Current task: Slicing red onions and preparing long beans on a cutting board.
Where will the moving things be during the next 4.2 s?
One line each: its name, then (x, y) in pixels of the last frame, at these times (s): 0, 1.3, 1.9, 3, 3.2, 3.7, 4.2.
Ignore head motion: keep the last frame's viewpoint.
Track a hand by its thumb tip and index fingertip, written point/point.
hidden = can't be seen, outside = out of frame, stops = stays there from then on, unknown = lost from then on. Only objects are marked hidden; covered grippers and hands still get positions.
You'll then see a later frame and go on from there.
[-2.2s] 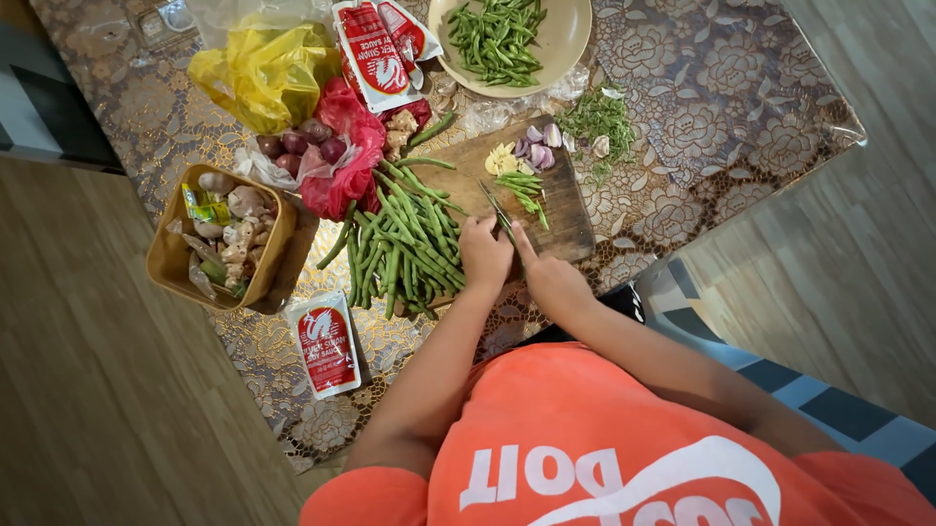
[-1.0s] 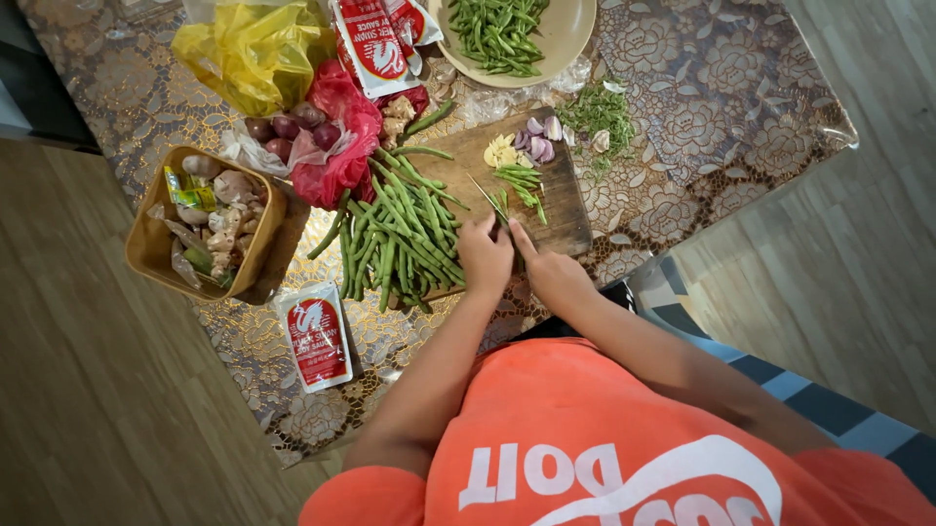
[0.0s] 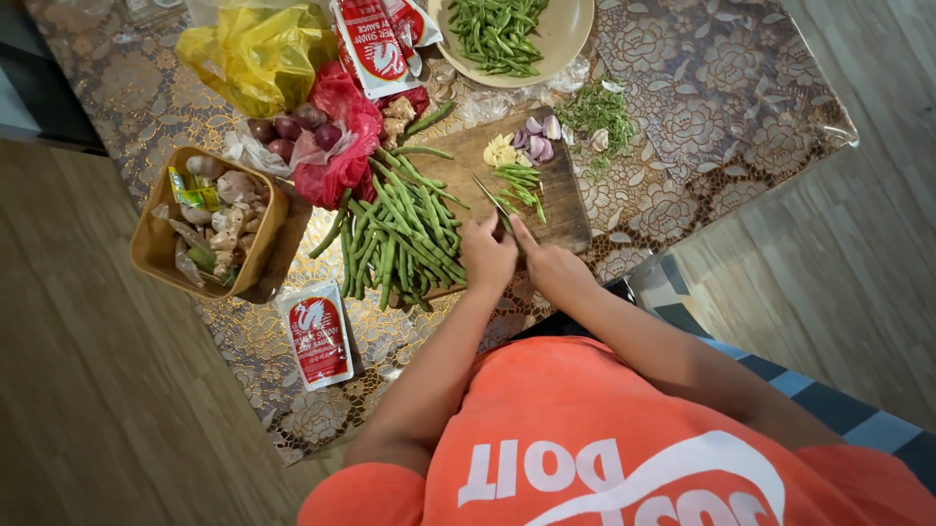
small kitchen knife: (497, 205) (515, 211) (508, 216) (507, 219) stops
right hand: (537, 264)/(519, 215) (547, 273)/(538, 229) (557, 268)/(532, 224) (548, 276)/(533, 232) (547, 277)/(531, 233) (544, 275)/(532, 231) (550, 281)/(532, 237)

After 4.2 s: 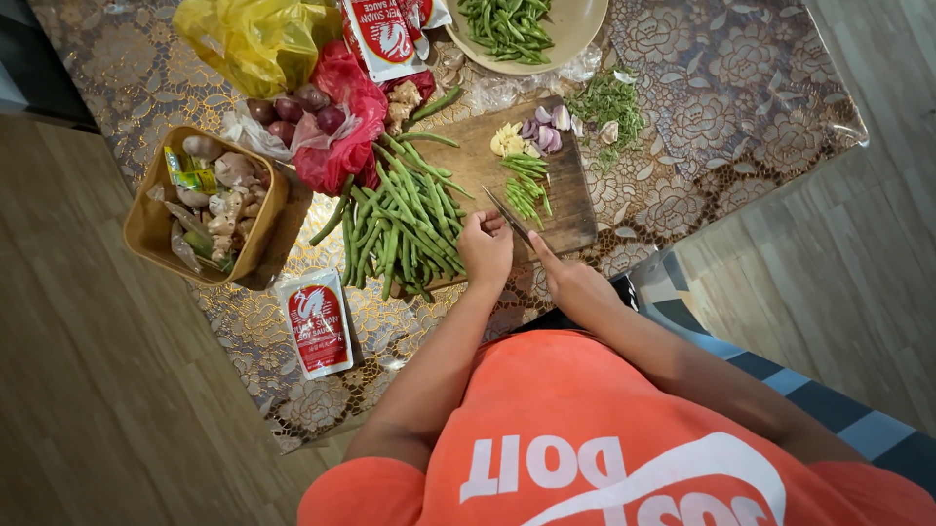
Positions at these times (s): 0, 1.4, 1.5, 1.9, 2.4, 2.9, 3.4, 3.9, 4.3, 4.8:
small kitchen knife: (510, 216) (515, 215) (525, 210) (528, 196) (508, 197) (500, 192) (517, 199) (501, 196) (500, 203) (487, 177)
green bean: hidden hidden (429, 136) (498, 193) (500, 201) (509, 228) (505, 220) (506, 229) (504, 226) (499, 210)
left hand: (504, 224)/(496, 215) (431, 156)/(424, 142) (436, 150)/(426, 139) (507, 213)/(508, 201) (503, 221)/(493, 198) (498, 218)/(493, 198) (498, 218)/(489, 190) (496, 216)/(488, 193) (493, 212)/(486, 191) (486, 201)/(477, 180)
right hand: (551, 275)/(535, 231) (558, 260)/(545, 219) (563, 255)/(550, 215) (563, 246)/(552, 205) (547, 243)/(527, 202) (531, 245)/(518, 200) (541, 250)/(536, 210) (534, 249)/(520, 205) (529, 255)/(522, 210) (518, 233)/(510, 190)

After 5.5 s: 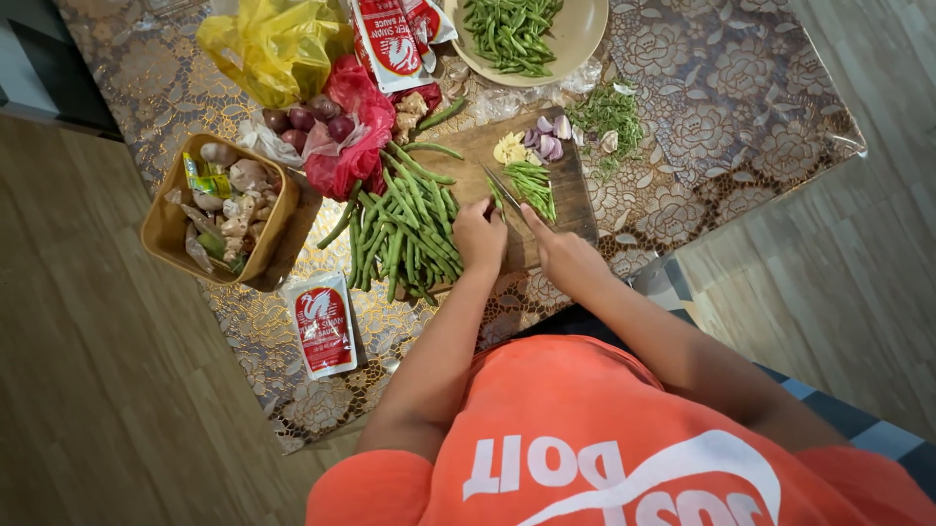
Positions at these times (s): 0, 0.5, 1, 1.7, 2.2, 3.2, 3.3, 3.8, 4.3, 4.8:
small kitchen knife: (507, 194) (490, 183) (506, 198) (499, 190) (516, 202) (511, 212) (506, 200) (507, 211) (502, 203) (512, 217)
left hand: (496, 210)/(489, 199) (504, 215)/(500, 209) (505, 222)/(506, 211) (507, 222)/(503, 210) (509, 224)/(500, 204) stops
right hand: (542, 244)/(526, 202) (527, 233)/(511, 189) (545, 245)/(528, 205) (531, 255)/(522, 204) (542, 256)/(537, 212) (539, 270)/(530, 218) (534, 264)/(527, 213) (539, 268)/(529, 221) (531, 263)/(520, 215) (542, 272)/(534, 227)

